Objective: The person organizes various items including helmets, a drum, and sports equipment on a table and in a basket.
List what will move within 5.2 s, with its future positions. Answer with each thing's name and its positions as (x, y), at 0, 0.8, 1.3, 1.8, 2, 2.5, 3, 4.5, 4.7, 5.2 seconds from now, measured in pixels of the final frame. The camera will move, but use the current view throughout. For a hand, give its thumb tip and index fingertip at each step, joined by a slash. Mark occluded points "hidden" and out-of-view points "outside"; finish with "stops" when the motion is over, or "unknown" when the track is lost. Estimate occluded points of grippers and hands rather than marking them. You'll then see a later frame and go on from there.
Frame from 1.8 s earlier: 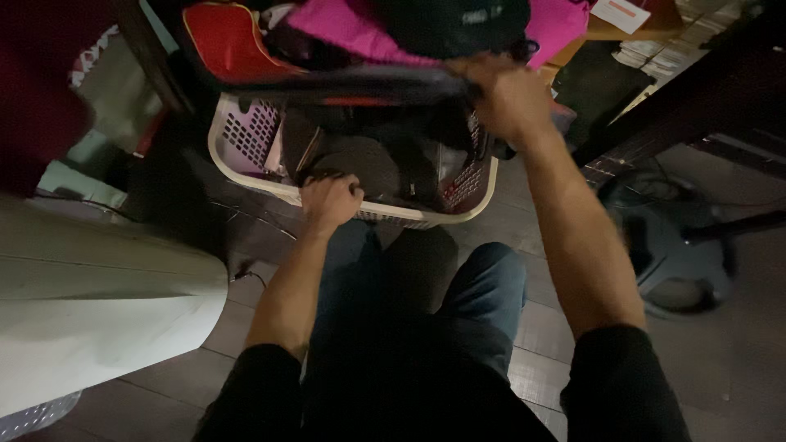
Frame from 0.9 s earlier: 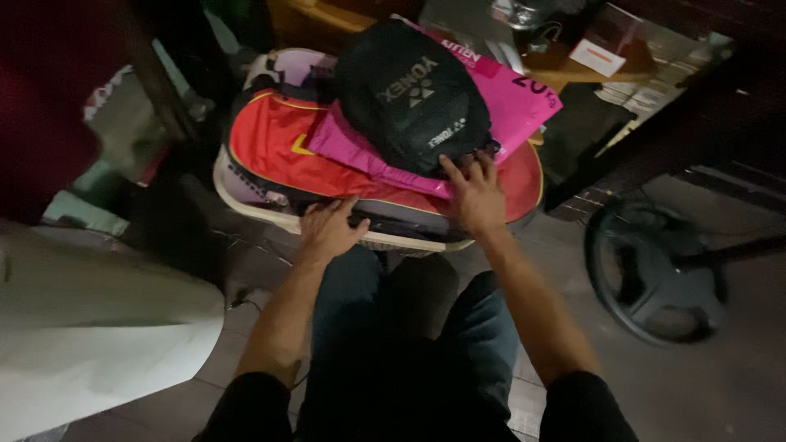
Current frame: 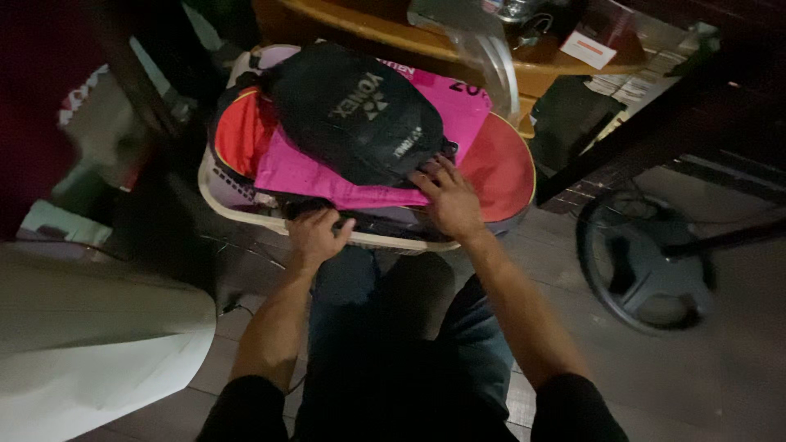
red racket bag: (375, 184) (398, 158) (397, 167) (400, 146) (388, 118) (354, 109) (352, 102) (349, 112) stops
pink plastic sack: (362, 166) (351, 119) stops
black Yonex pouch: (356, 114) (412, 144) stops
white plastic basket: (338, 215) (338, 215) (338, 215) (338, 215) (353, 195) (352, 201) (357, 196) (346, 196) stops
dark flat case with tan trim: (337, 195) (337, 195) (350, 210) (350, 190) (339, 159) (336, 148) (333, 142) (328, 149) stops
dark item in clear plastic wrap: hidden hidden hidden hidden (401, 207) (401, 207) (387, 202) (382, 200) (392, 194) (389, 194)
left hand: (352, 222)/(334, 224) (360, 225)/(338, 194) (431, 223)/(439, 213) (423, 191)/(439, 175) (408, 160)/(431, 143) (393, 124)/(416, 117) (407, 127)/(421, 111) (406, 152)/(419, 135) stops
right hand: (420, 204)/(410, 173) (534, 145)/(558, 128) (518, 155)/(551, 135) (508, 179)/(540, 167) (456, 211)/(474, 186) (462, 217)/(469, 192) (418, 238)/(427, 219) (440, 189)/(436, 182) (457, 182)/(449, 168) (461, 193)/(456, 189)

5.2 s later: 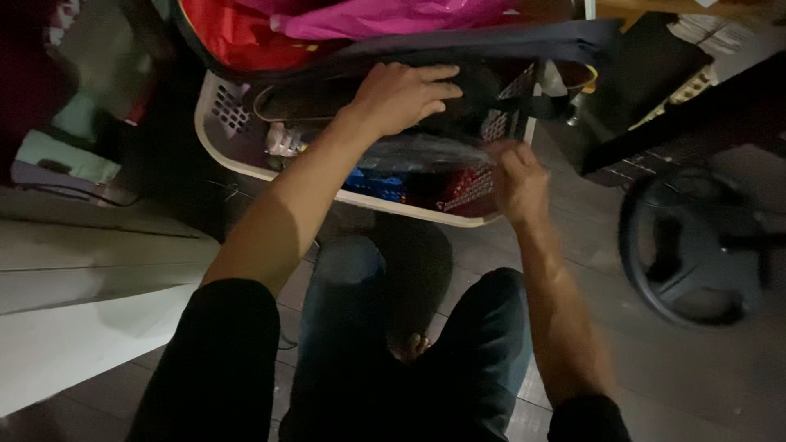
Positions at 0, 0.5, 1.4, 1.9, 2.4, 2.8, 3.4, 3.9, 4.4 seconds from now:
red racket bag: (381, 43) (387, 33) (407, 57) (439, 115) (439, 115) (439, 115) (430, 128) (422, 123) (444, 119)
white plastic basket: (362, 153) (362, 153) (362, 153) (362, 153) (362, 171) (356, 161) (344, 169) (336, 177) (351, 199)
dark flat case with tan trim: (350, 98) (360, 97) (370, 113) (363, 159) (371, 171) stops
dark item in clear plastic wrap: (418, 152) (409, 172) (415, 176) (431, 203) hidden hidden hidden hidden hidden
left hand: (441, 109)/(456, 92) (426, 74)/(443, 55) (434, 115)/(449, 100) (438, 185)/(450, 166) (419, 222)/(416, 199) (410, 219)/(402, 204) (418, 232)/(398, 216) (420, 212)/(411, 208) (532, 189)/(535, 167)
right hand: (498, 159)/(493, 154) (457, 202)/(452, 187) (455, 200)/(453, 188) (450, 200)/(451, 191) (443, 205)/(449, 193) (442, 208)/(452, 206) (530, 164)/(580, 151) (526, 172)/(577, 158) (546, 168)/(582, 155)

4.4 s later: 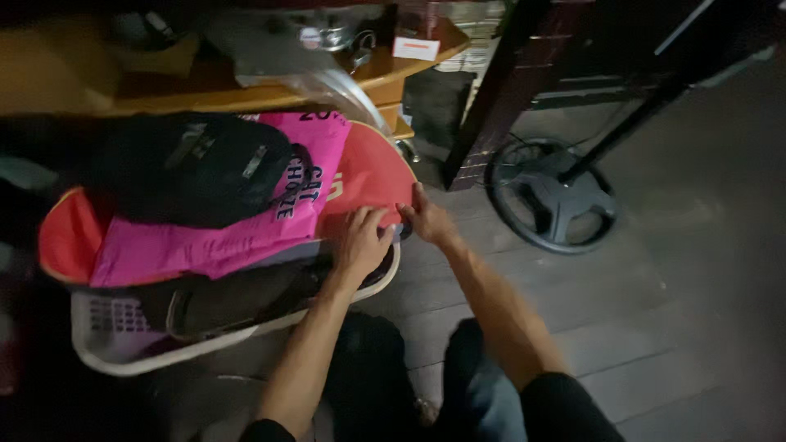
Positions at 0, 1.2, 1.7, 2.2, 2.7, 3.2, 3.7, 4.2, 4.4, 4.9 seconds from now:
long clear plastic box: hidden hidden hidden (528, 51) (540, 53) (557, 76) (561, 96) (615, 115) (607, 118) (607, 198)
left hand: (391, 230)/(384, 212) (525, 69)/(485, 34) (520, 64)/(481, 22) (504, 74)/(480, 47) (466, 104)/(439, 83) (464, 109)/(435, 94) (558, 140)/(545, 112) (563, 87)/(534, 99) (599, 104)/(575, 111) (586, 205)/(584, 211)
right hand: (397, 204)/(417, 179) (490, 30)/(481, 35) (503, 11)/(488, 18) (562, 37)/(537, 44) (586, 50)/(569, 56) (617, 96)/(621, 87) (635, 127)/(642, 117) (744, 149)/(727, 146) (767, 183)/(762, 172) outside

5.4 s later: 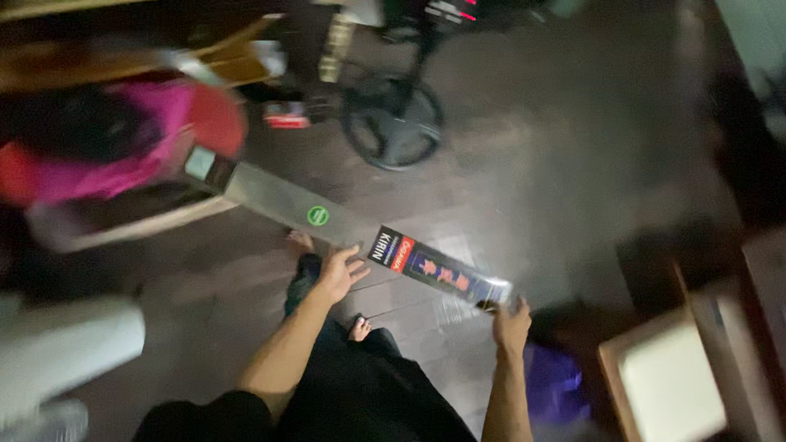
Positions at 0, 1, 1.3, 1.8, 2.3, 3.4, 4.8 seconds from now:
long clear plastic box: (350, 233) outside outside (8, 273) outside outside outside
left hand: (356, 250)/(353, 243) outside (15, 420)/outside (56, 255)/outside (3, 148)/outside (32, 4)/outside outside
right hand: (498, 300)/(519, 294) outside outside (104, 110)/(92, 112) outside outside outside

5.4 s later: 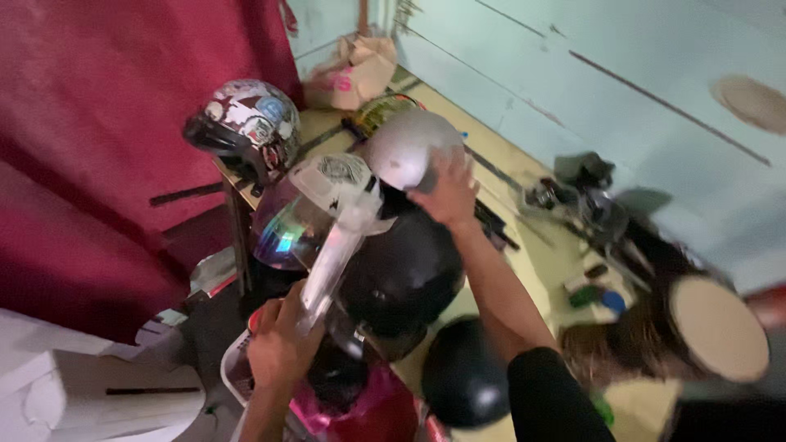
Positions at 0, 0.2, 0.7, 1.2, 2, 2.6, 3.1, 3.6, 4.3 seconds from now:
long clear plastic box: (322, 282) (321, 258) (327, 250) (316, 256) (316, 280) (314, 297) (300, 303) (251, 330) (275, 307)
silver helmet: (411, 153) (421, 159) (440, 142) (455, 140) (519, 217) (543, 253) (551, 264) stops
left hand: (319, 316)/(302, 281) (317, 292)/(302, 260) (326, 272)/(311, 242) (315, 283)/(298, 252) (315, 307)/(301, 277) (314, 317)/(301, 287) (307, 316)/(295, 284) (288, 321)/(265, 295) (302, 315)/(257, 271)
right hand: (410, 195)/(438, 147) (397, 201)/(393, 148) (441, 143)/(431, 117) (483, 134)/(488, 100) (542, 224)/(542, 191) (543, 289)/(536, 266) (367, 290)/(375, 255) (306, 274)/(309, 240) (440, 189)/(440, 194)

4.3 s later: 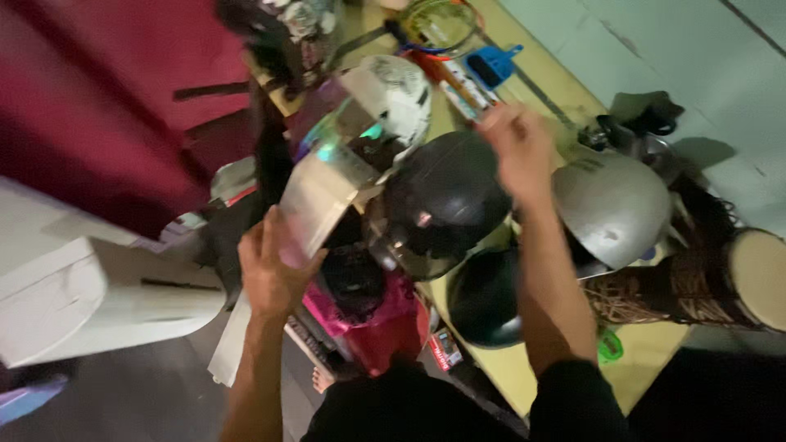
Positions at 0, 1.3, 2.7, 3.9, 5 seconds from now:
long clear plastic box: (292, 246) (317, 234) (292, 245) (254, 318) (245, 324)
red and black rod with teal line winder: (457, 98) (468, 95) (438, 43) (265, 42) (329, 76)
left hand: (322, 254)/(272, 206) (335, 254)/(294, 210) (315, 261)/(266, 220) (284, 314)/(232, 286) (286, 311)/(242, 271)
right hand: (490, 118)/(488, 124) (510, 153)/(513, 141) (449, 111)/(446, 89) (246, 220)/(235, 203) (293, 138)/(283, 146)

